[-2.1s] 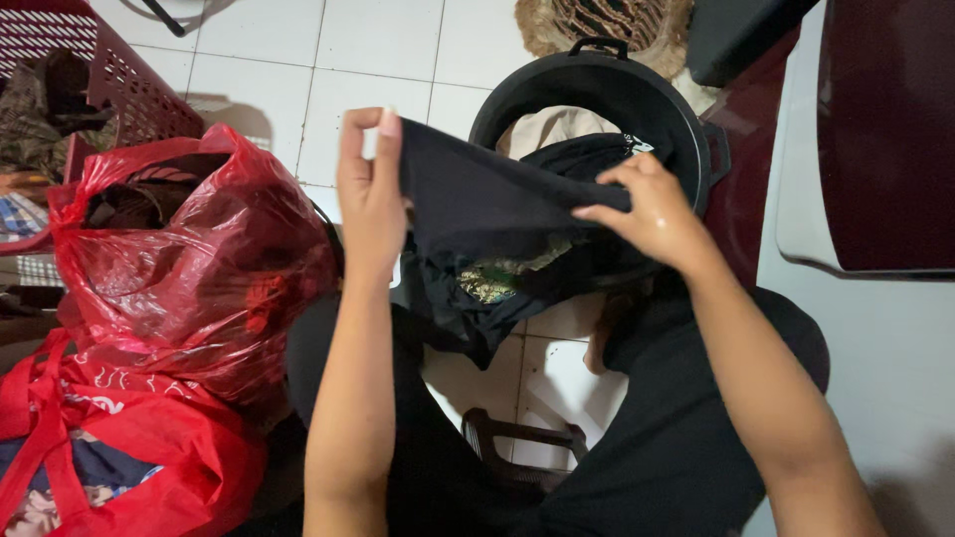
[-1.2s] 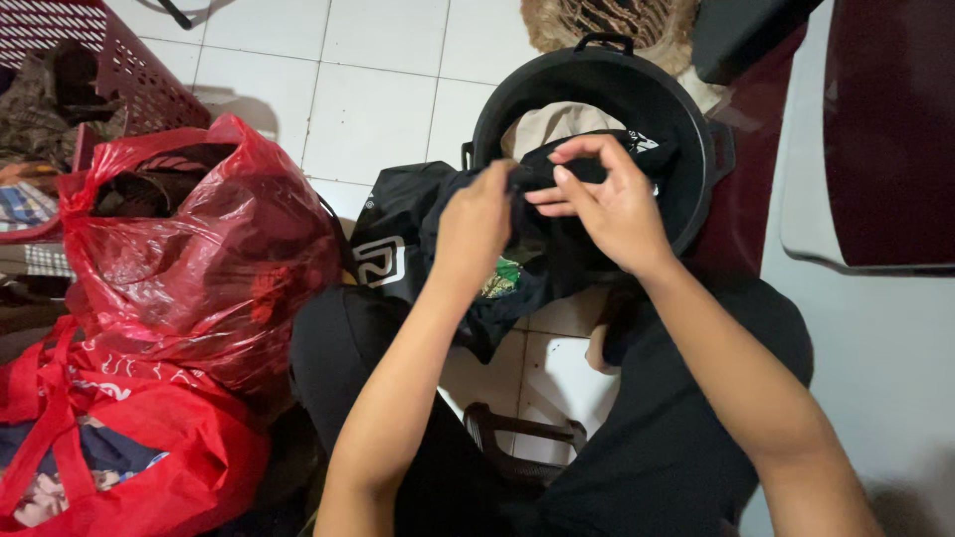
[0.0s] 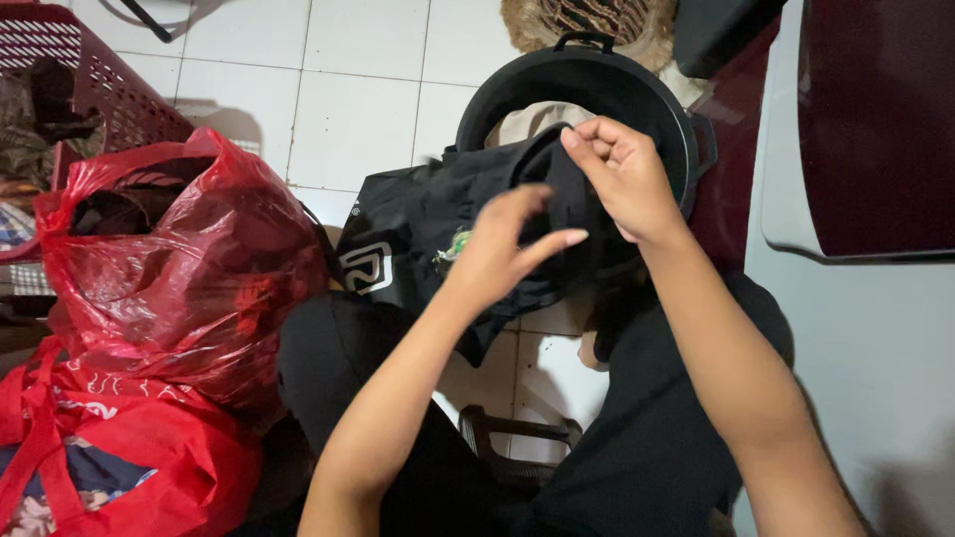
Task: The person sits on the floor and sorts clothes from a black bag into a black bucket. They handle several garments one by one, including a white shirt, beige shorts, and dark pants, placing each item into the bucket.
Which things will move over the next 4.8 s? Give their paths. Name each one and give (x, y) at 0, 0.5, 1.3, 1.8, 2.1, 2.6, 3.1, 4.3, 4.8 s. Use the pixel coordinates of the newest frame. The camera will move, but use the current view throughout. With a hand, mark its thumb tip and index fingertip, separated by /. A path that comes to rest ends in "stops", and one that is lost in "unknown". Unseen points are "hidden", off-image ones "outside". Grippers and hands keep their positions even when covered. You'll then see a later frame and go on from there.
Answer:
black T-shirt with green and gold print: (525, 216) (485, 240) (530, 230) (544, 225) (517, 242) (518, 220) (538, 219) (586, 205) (550, 177)
left hand: (568, 226)/(545, 190) (461, 145)/(468, 149) (517, 218)/(478, 156) (520, 186)/(519, 186) (498, 170)/(508, 178) (482, 168)/(449, 136) (529, 243)/(517, 199) (503, 210)/(502, 160) (524, 195)/(522, 158)
right hand: (570, 138)/(565, 145) (525, 232)/(526, 209) (568, 142)/(563, 138) (596, 125)/(605, 119) (529, 226)/(536, 201) (603, 120)/(597, 138) (590, 159)/(598, 140) (654, 146)/(649, 128) (551, 193)/(581, 106)

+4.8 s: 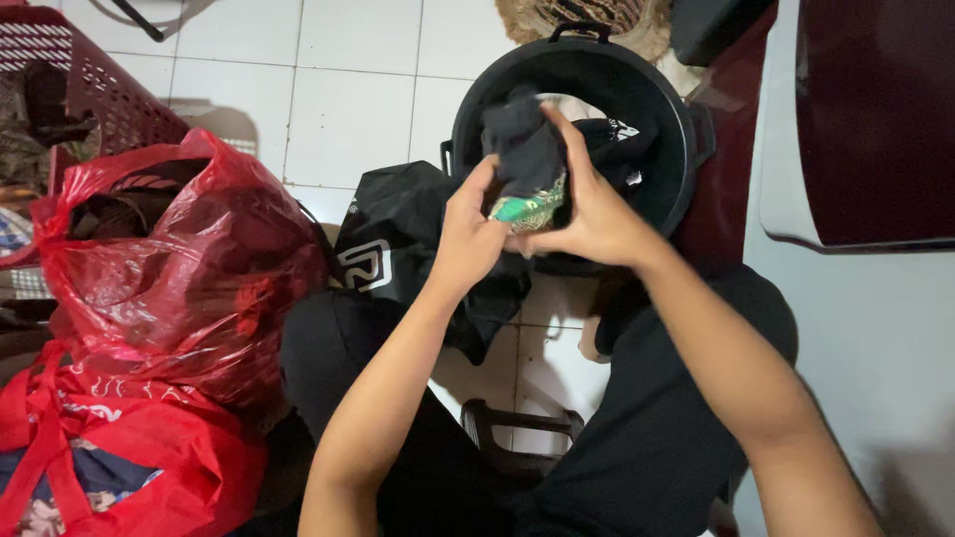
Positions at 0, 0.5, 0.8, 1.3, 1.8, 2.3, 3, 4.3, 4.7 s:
black T-shirt with green and gold print: (527, 179) (667, 123) (683, 122) (570, 178) stops
navy shorts with white pockets: hidden hidden hidden (473, 265) (473, 265) (473, 265) (466, 265) (498, 239) (536, 201)
left hand: (510, 196)/(507, 159) (554, 229)/(548, 182) (571, 211)/(528, 147) (467, 199)/(440, 167) (406, 195)/(417, 182) (388, 191)/(401, 177) (411, 188)/(421, 174) (485, 260)/(446, 154) (437, 182)/(442, 179)
right hand: (536, 193)/(562, 102) (707, 115)/(771, 81) (749, 97)/(797, 78) (608, 131)/(667, 110) (498, 273)/(483, 245) (537, 304)/(508, 287) (513, 280)/(502, 266) (639, 131)/(627, 142) (712, 80)/(716, 49)

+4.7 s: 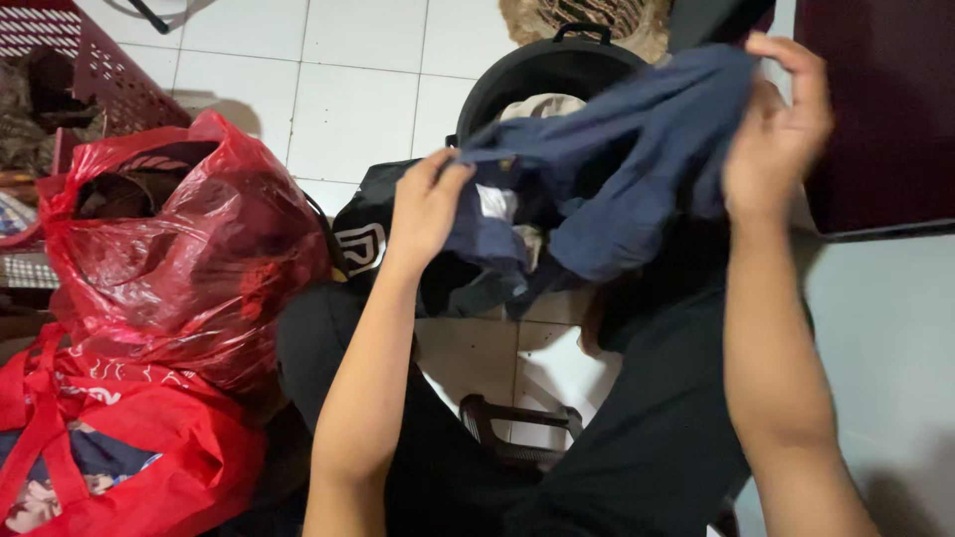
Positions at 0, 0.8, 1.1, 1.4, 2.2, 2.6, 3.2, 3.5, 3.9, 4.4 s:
navy shorts with white pockets: (597, 172) (512, 203) (513, 202) (523, 201) (495, 195) (479, 187) (494, 174) (471, 237) (571, 184) (551, 196)
left hand: (463, 168)/(468, 165) (475, 159)/(442, 127) (527, 198)/(501, 166) (490, 181)/(485, 174) (410, 167)/(420, 173) (389, 175)/(380, 146) (371, 186)/(366, 149) (330, 152)/(346, 128) (475, 281)/(466, 202) (559, 190)/(556, 134)
right hand: (749, 75)/(755, 44) (544, 186)/(545, 186) (542, 178)/(543, 177) (552, 166)/(552, 167) (510, 187)/(510, 179) (534, 248)/(511, 214) (611, 145)/(602, 127) (584, 242)/(605, 216) (690, 112)/(683, 108) (556, 187)/(588, 134)

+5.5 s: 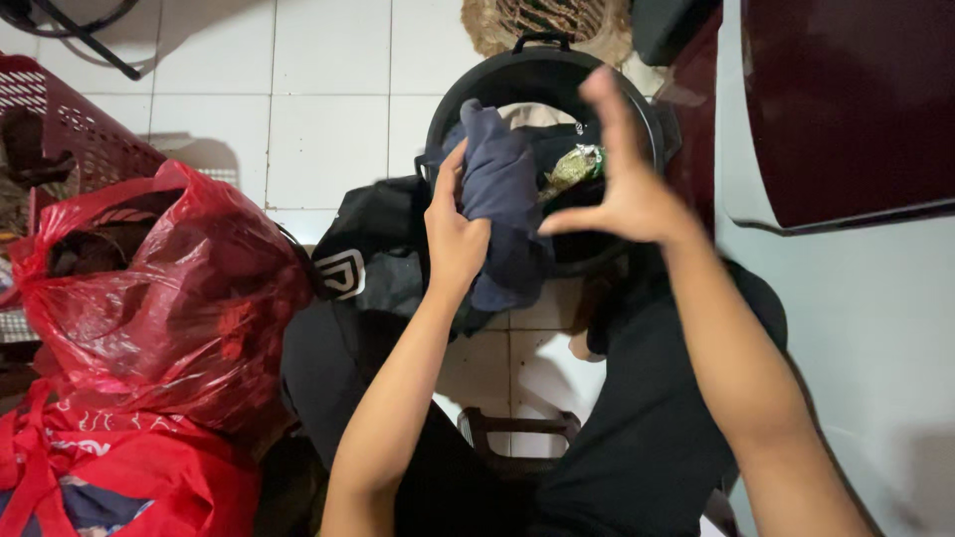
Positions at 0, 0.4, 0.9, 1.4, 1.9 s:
navy shorts with white pockets: (500, 206) (527, 145) (674, 112) (579, 141) (584, 149)
left hand: (479, 206)/(465, 139) (504, 181)/(459, 103) (439, 171)/(439, 137) (418, 173)/(428, 147) (397, 173)/(410, 153)
right hand: (551, 235)/(606, 79) (554, 163)/(576, 71) (715, 91)/(812, 12) (574, 140)/(631, 61) (531, 179)/(533, 132)

